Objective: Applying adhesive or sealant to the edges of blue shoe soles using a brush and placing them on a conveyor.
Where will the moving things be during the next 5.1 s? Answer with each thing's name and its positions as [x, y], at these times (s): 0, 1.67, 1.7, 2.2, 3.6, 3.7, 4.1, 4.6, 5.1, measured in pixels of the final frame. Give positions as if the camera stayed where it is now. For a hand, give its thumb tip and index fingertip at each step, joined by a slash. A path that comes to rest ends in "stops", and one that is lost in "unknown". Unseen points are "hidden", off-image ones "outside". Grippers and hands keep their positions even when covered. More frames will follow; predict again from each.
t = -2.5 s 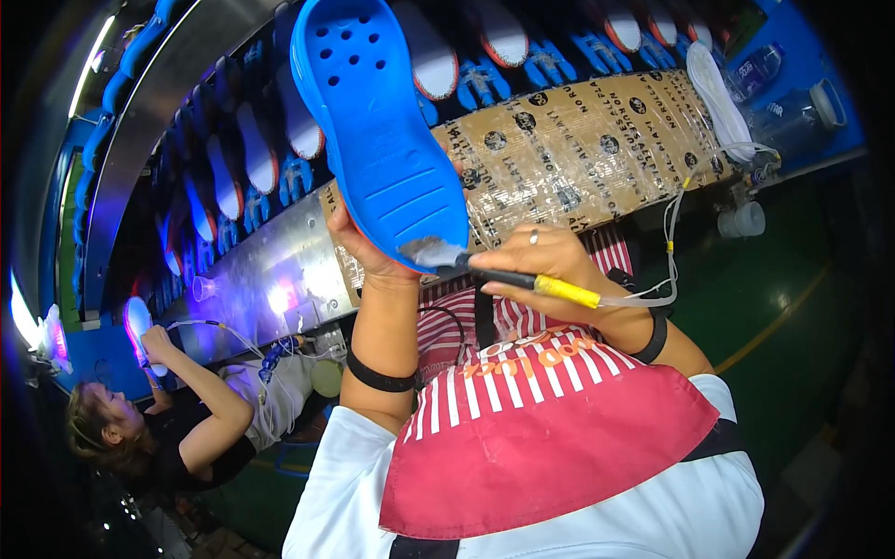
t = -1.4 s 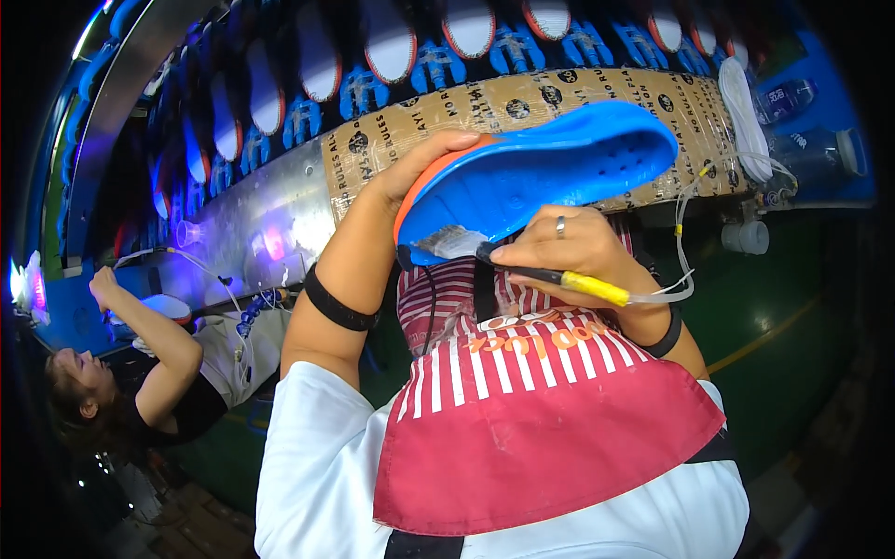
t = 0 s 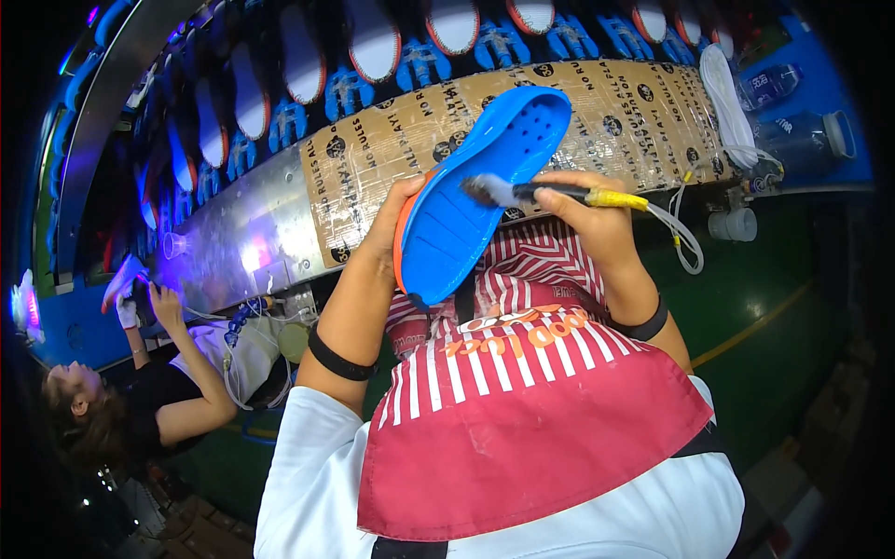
glue brush with black and yellow handle: [557, 193] [597, 204] [594, 205] [602, 213] [637, 225] [640, 237] [643, 238] [638, 244] [631, 241]
right hand: [537, 199]/[535, 184] [586, 210]/[584, 190] [586, 211]/[584, 192] [588, 215]/[588, 198] [624, 231]/[629, 212] [628, 241]/[631, 223] [631, 240]/[633, 221] [625, 247]/[629, 229] [618, 245]/[620, 227]

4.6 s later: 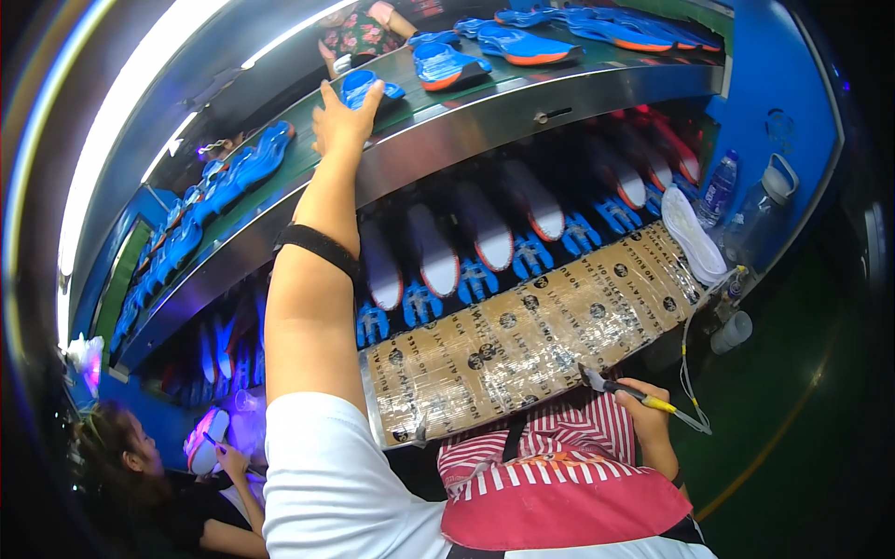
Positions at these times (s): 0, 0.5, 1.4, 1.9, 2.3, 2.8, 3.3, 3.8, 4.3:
glue brush with black and yellow handle: [626, 391] [620, 391] [623, 385] [558, 375] [548, 398] [534, 431] [533, 423] [537, 446] [528, 436]
blue shoe sole with orange trim: [263, 154] [272, 164] [415, 312] [520, 358] [512, 356] [482, 343] [452, 332] [534, 348] [528, 388]
left hand: [372, 94]/[316, 88] [262, 178]/[249, 177] [395, 335]/[452, 309] [504, 391]/[542, 380] [504, 391]/[529, 371] [470, 381]/[518, 359] [434, 362]/[497, 344] [487, 356]/[508, 358] [515, 375]/[514, 392]
right hand: [616, 397]/[618, 383] [610, 397]/[610, 384] [613, 389]/[610, 376] [544, 373]/[547, 356] [536, 398]/[539, 380] [521, 435]/[521, 418] [522, 438]/[514, 418] [529, 452]/[519, 439] [522, 446]/[509, 435]

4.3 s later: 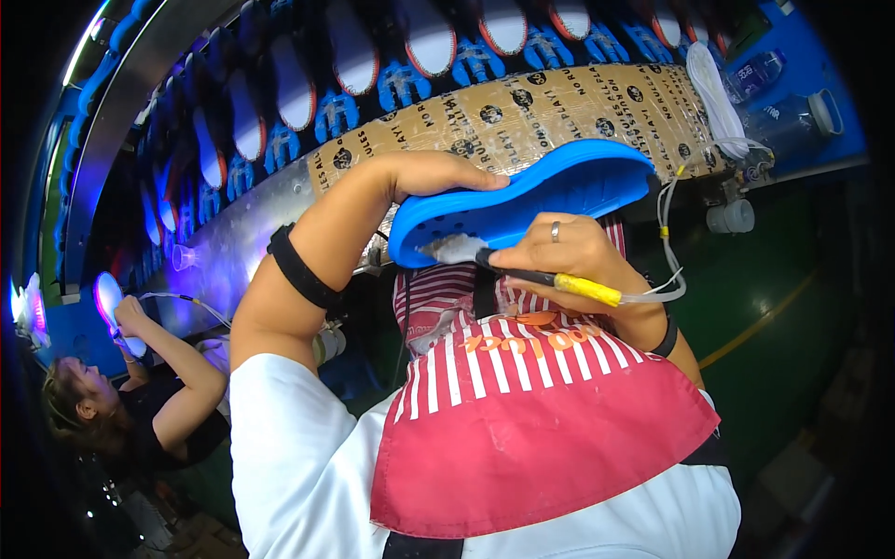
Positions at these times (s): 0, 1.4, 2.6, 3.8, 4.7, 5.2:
glue brush with black and yellow handle: [524, 273] [578, 221] [485, 195] [523, 256] [541, 287] [541, 281]
blue shoe sole with orange trim: [520, 203] [438, 171] [471, 120] [438, 84] [542, 143] [531, 197]
left hand: [505, 181]/[496, 207] [372, 193]/[440, 172] [411, 180]/[462, 142] [366, 146]/[462, 97] [388, 136]/[466, 116] [475, 144]/[509, 166]
right hand: [513, 287]/[499, 268] [567, 236]/[562, 209] [483, 190]/[481, 154] [503, 282]/[493, 247] [526, 301]/[516, 275] [528, 290]/[521, 272]

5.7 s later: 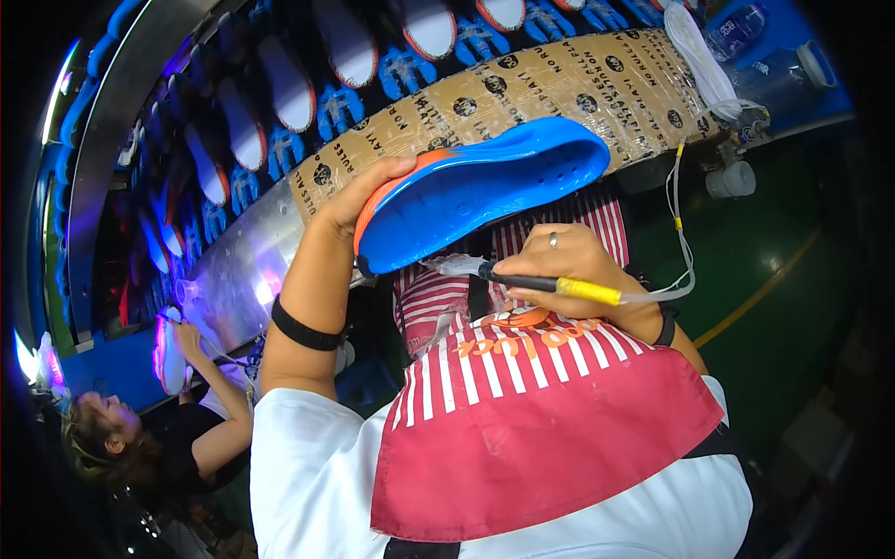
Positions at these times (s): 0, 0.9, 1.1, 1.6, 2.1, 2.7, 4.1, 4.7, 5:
glue brush with black and yellow handle: [529, 281] [545, 216] [579, 177] [609, 180] [626, 189] [635, 208] [634, 213] [642, 184] [564, 188]
blue shoe sole with orange trim: [478, 189] [502, 199] [480, 199] [434, 162] [263, 22] hidden hidden hidden hidden
blue shoe sole with orange trim: hidden hidden hidden hidden hidden hidden [135, 34] [434, 116] [508, 155]
left hand: [410, 157]/[444, 169] [438, 193]/[481, 191] [412, 191]/[462, 186] [348, 204]/[347, 170] [157, 211]/[136, 134] unknown
right hand: [514, 292]/[503, 269] [532, 221]/[529, 210] [558, 189]/[557, 176] [593, 188]/[594, 165] [617, 197]/[617, 175] [625, 212]/[624, 194] [625, 217]/[619, 196] [623, 190]/[615, 157] [545, 184]/[551, 152]

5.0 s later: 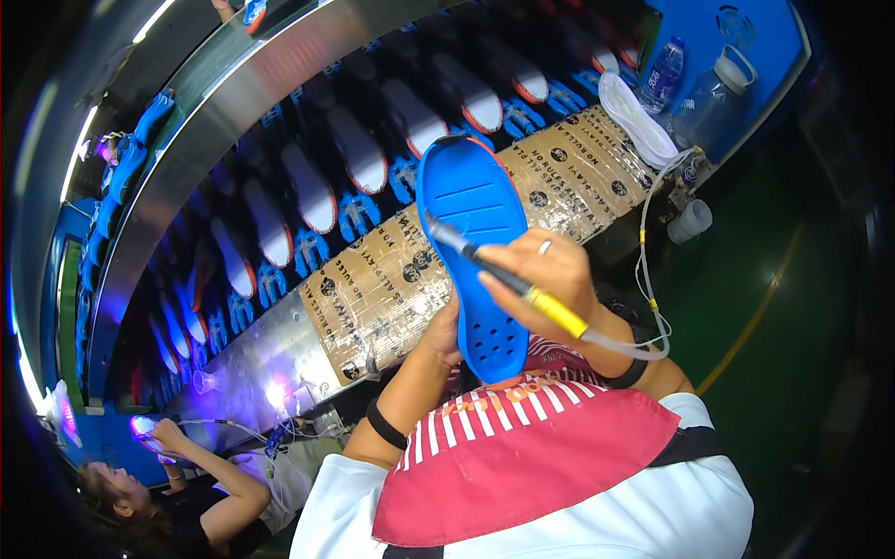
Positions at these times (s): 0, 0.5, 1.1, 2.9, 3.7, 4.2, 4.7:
glue brush with black and yellow handle: [506, 277] [492, 346] [507, 312] [489, 353] [507, 346] [529, 300] [486, 269]
blue shoe sole with orange trim: [475, 259] [421, 250] [420, 259] [479, 284] [429, 270] [407, 282] [428, 273]
left hand: [450, 286]/[494, 275] [407, 285]/[462, 260] [417, 299]/[453, 263] [458, 269]/[469, 287] [401, 261]/[428, 275] [360, 304]/[409, 278] [380, 302]/[437, 271]
right hand: [493, 276]/[492, 253] [478, 339]/[470, 321] [487, 313]/[486, 288] [485, 371]/[470, 358] [497, 354]/[485, 336] [518, 317]/[508, 294] [462, 280]/[461, 260]

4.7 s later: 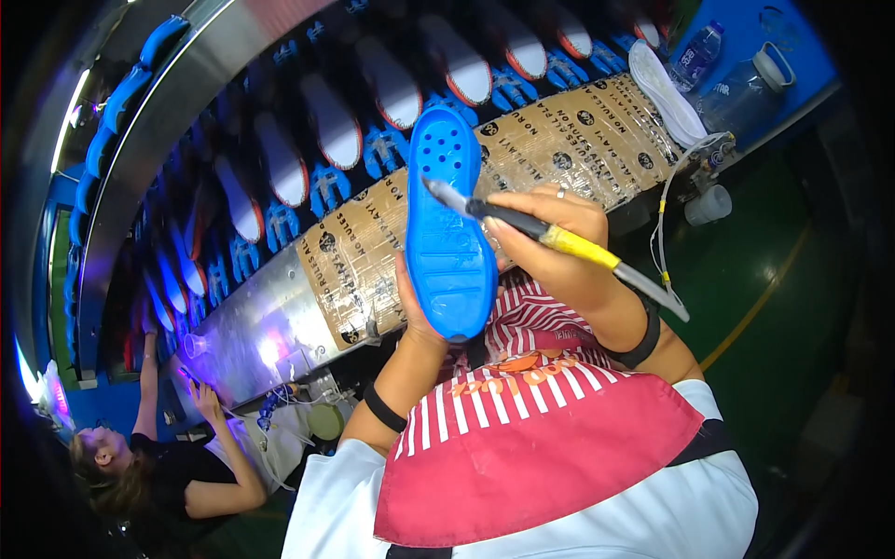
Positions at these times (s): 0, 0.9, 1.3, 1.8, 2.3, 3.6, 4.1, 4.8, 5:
glue brush with black and yellow handle: [523, 222] [465, 274] [478, 283] [489, 301] [501, 312] [501, 328] [511, 279] [559, 226] [574, 234]
blue shoe sole with orange trim: [447, 224] [413, 195] [380, 187] [375, 171] [422, 180] [453, 267] [468, 277] [431, 252] [409, 214]
left hand: [393, 253]/[456, 223] [355, 254]/[430, 203] [339, 243]/[405, 178] [325, 240]/[399, 171] [339, 232]/[420, 177] [416, 229]/[440, 246] [417, 259]/[455, 256] [360, 269]/[430, 248] [335, 257]/[400, 213]
right hand: [495, 232]/[495, 210] [441, 291]/[436, 267] [462, 314]/[448, 283] [476, 314]/[463, 286] [491, 338]/[471, 311] [495, 334]/[481, 321] [498, 287]/[494, 275] [546, 238]/[546, 216] [560, 240]/[560, 221]

